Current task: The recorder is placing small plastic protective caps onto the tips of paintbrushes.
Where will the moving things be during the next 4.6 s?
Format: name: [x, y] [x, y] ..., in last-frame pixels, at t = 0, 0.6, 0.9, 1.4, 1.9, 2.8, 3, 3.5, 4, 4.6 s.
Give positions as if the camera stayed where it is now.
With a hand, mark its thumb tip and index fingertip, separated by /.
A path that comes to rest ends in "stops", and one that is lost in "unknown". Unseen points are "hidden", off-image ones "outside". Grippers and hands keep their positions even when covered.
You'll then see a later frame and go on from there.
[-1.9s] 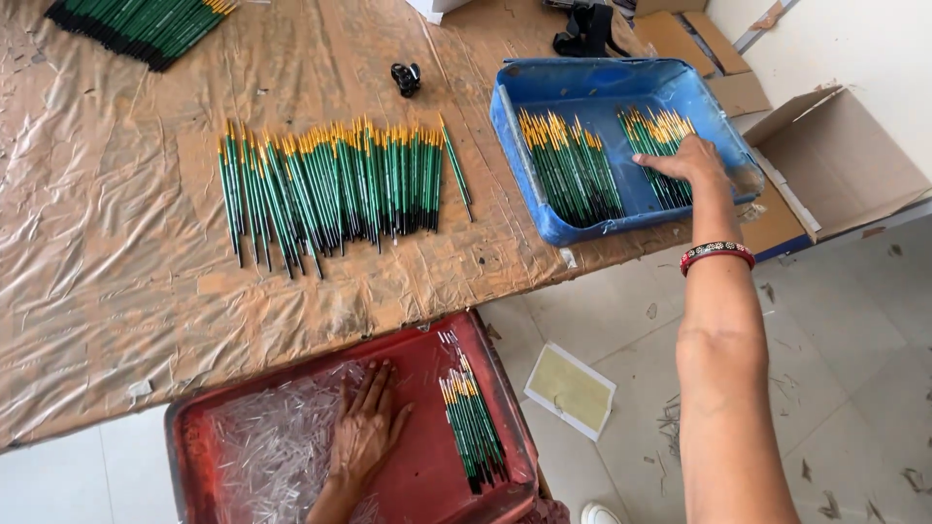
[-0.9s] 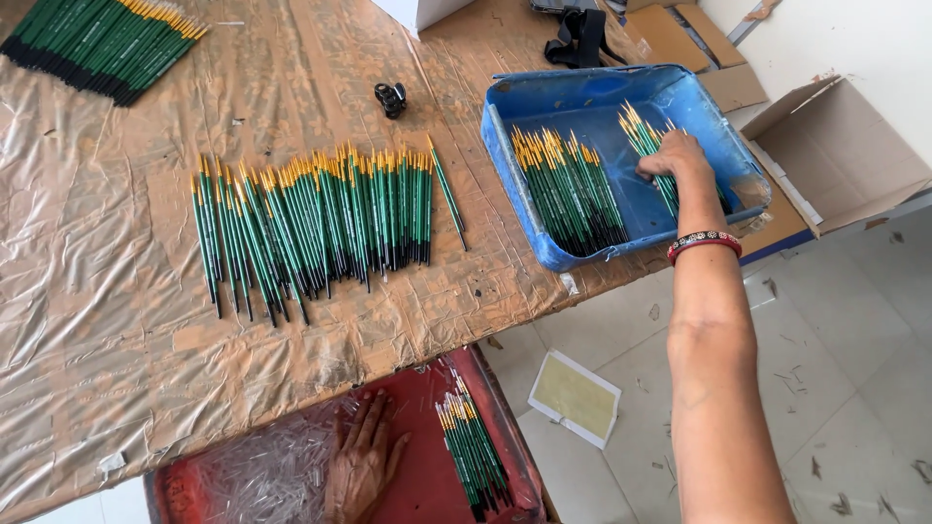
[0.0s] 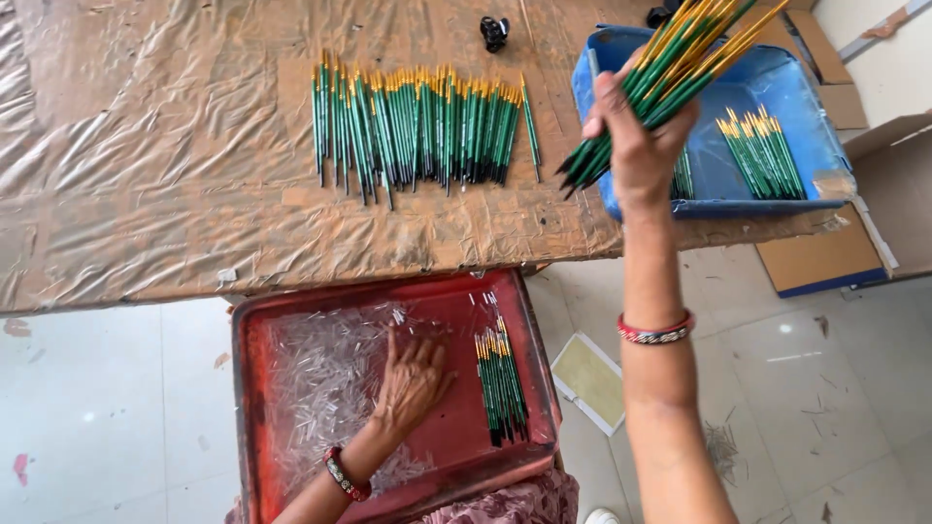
bundle of green paintbrushes: [663, 84] [583, 172] [542, 184] [475, 358] [479, 381] [475, 389] [472, 388] [468, 385] [475, 388] [496, 375]
left hand: [454, 371]/[447, 337] [479, 482]/[458, 470] [483, 429]/[475, 419] [508, 364]/[496, 347] [493, 376]/[485, 374] [476, 370]/[470, 340] [470, 366]/[464, 346] [470, 365]/[463, 341] [475, 240]/[480, 243] [438, 99]/[426, 122]
right hand: [611, 76]/[612, 90] [521, 163]/[528, 168] [490, 198]/[498, 207] [458, 405]/[461, 402] [449, 418]/[452, 397] [442, 436]/[454, 426] [440, 431]/[452, 424] [437, 424]/[451, 420] [444, 421]/[456, 417] [464, 414]/[470, 399]

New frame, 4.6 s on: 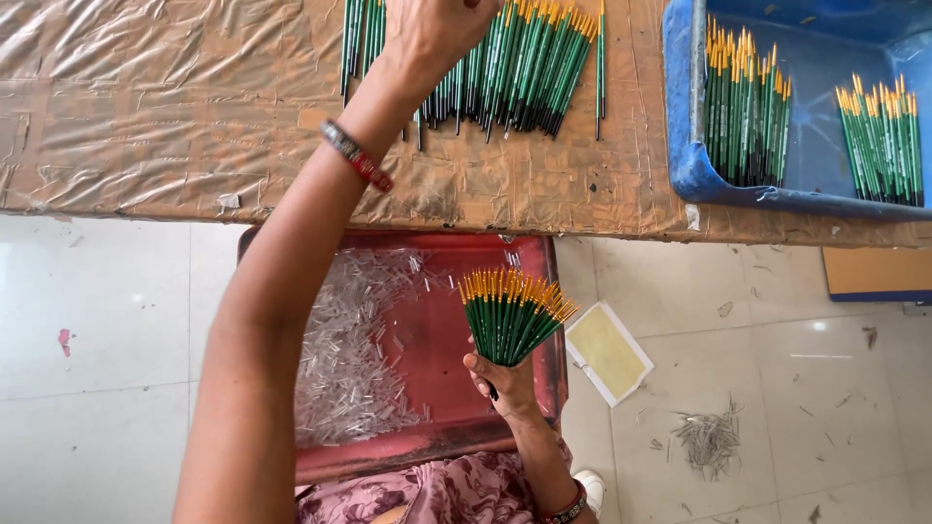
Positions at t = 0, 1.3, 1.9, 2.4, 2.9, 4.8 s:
bundle of green paintbrushes: [510, 323] [471, 343] [492, 339] [501, 339] [505, 340] [493, 326]
left hand: outside/[478, 17] [457, 313]/[454, 291] unknown
right hand: [468, 356]/[477, 340] [439, 385]/[444, 365] [457, 380]/[462, 360] [464, 373]/[469, 355] [459, 371]/[472, 360] [456, 359]/[460, 346]

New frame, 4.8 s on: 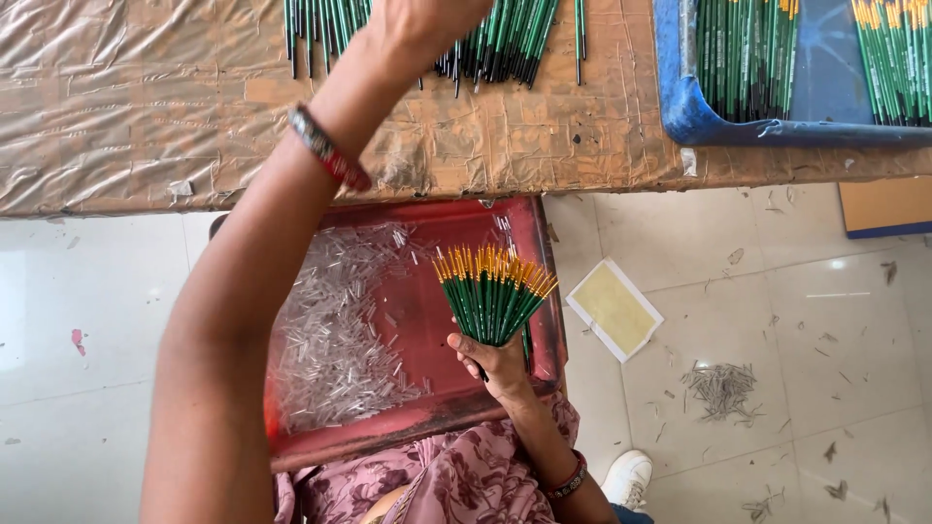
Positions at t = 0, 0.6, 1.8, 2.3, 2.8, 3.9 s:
bundle of green paintbrushes: [491, 298] [471, 311] [501, 301] [529, 322] [517, 302] [540, 302]
left hand: outside/[504, 14] [497, 300]/[509, 280] outside [429, 250]/[494, 248] [389, 244]/[388, 236] [426, 275]/[430, 260]
right hand: [454, 336]/[458, 321] [433, 342]/[443, 340] [462, 341]/[468, 320] [468, 296]/[483, 296] [472, 297]/[476, 300] [491, 310]/[489, 302]

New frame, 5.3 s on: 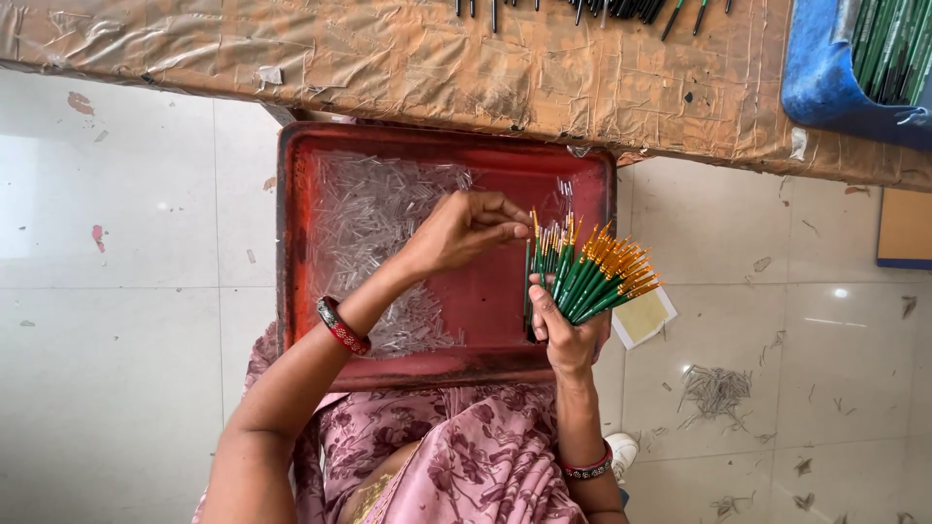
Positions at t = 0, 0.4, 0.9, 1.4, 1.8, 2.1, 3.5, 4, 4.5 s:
bundle of green paintbrushes: [594, 284] [590, 296] [556, 271] [592, 288] [586, 289] [568, 269] [568, 280] [512, 293] [584, 264]
single green paintbrush: hidden [533, 271] [493, 273] [515, 297] stops
single green paintbrush: hidden hidden hidden [535, 263] [530, 269] [498, 267] hidden hidden hidden
left hand: [518, 231]/[521, 220] [510, 198]/[532, 198] [507, 222]/[505, 202] [515, 204]/[531, 203] [520, 213]/[526, 217] [497, 228]/[496, 202] [527, 231]/[527, 224] [442, 207]/[425, 187] [447, 210]/[465, 204]
right hand: [538, 288]/[545, 280] [531, 305]/[540, 290] [528, 273]/[538, 274] [531, 294]/[540, 293] [527, 291]/[536, 289] [536, 267]/[544, 266] [529, 292]/[531, 295] [489, 311]/[485, 317] [549, 269]/[543, 272]

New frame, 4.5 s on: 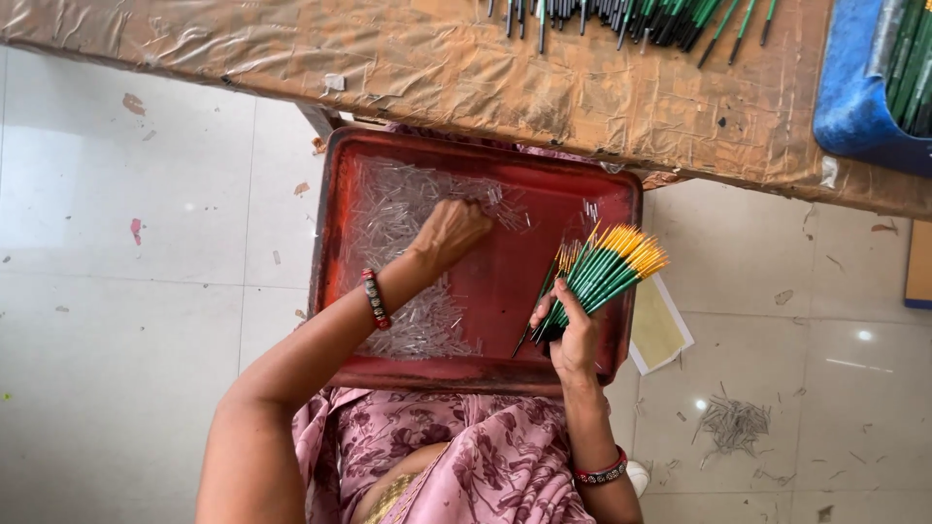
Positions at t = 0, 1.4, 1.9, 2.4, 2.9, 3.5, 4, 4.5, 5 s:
bundle of green paintbrushes: [597, 279] [581, 290] [598, 306] [568, 294] [583, 274] [589, 279] [595, 299] [545, 292] [590, 299]
left hand: [465, 221]/[483, 216] [515, 242]/[517, 218] [530, 219]/[547, 218] [534, 239]/[518, 242] [434, 248]/[431, 235] [454, 224]/[455, 227] [520, 221]/[537, 220] [517, 230]/[523, 222] [525, 232]/[545, 232]
right hand: [563, 283]/[557, 286] [548, 285]/[551, 282] [537, 311]/[551, 298] [527, 293]/[536, 289] [567, 275]/[581, 271] [548, 287]/[554, 277] [539, 309]/[548, 295] [521, 292]/[534, 293] [540, 308]/[552, 298]

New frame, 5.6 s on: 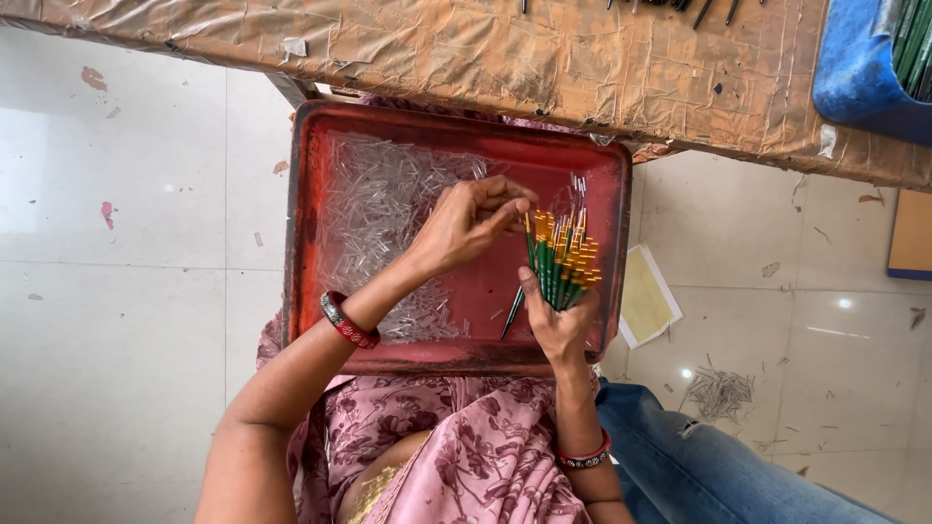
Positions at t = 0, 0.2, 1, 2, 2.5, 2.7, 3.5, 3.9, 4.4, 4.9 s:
bundle of green paintbrushes: [561, 266] [569, 254] [586, 281] [591, 269] [586, 274] [558, 259] [589, 280] [577, 275] [592, 274] [534, 269]
single green paintbrush: [532, 253] [494, 247] [489, 253] hidden hidden hidden hidden hidden hidden hidden
single green paintbrush: hidden hidden hidden [543, 258] [538, 264] [509, 257] hidden hidden hidden hidden
left hand: [526, 204]/[535, 202] [499, 213]/[504, 185] [526, 200]/[547, 199] [523, 212]/[536, 205] [530, 216]/[531, 216] [514, 205]/[513, 190] [524, 206]/[542, 203] [532, 225]/[534, 227] [552, 255]/[534, 242] [455, 190]/[452, 175]
right hand: [525, 273]/[528, 278] [541, 254]/[552, 254] [537, 279]/[546, 275] [538, 278]/[542, 271] [533, 277]/[535, 269] [528, 258]/[541, 254] [538, 278]/[548, 272] [531, 273]/[545, 268] [556, 274]/[553, 278] [510, 290]/[505, 298]

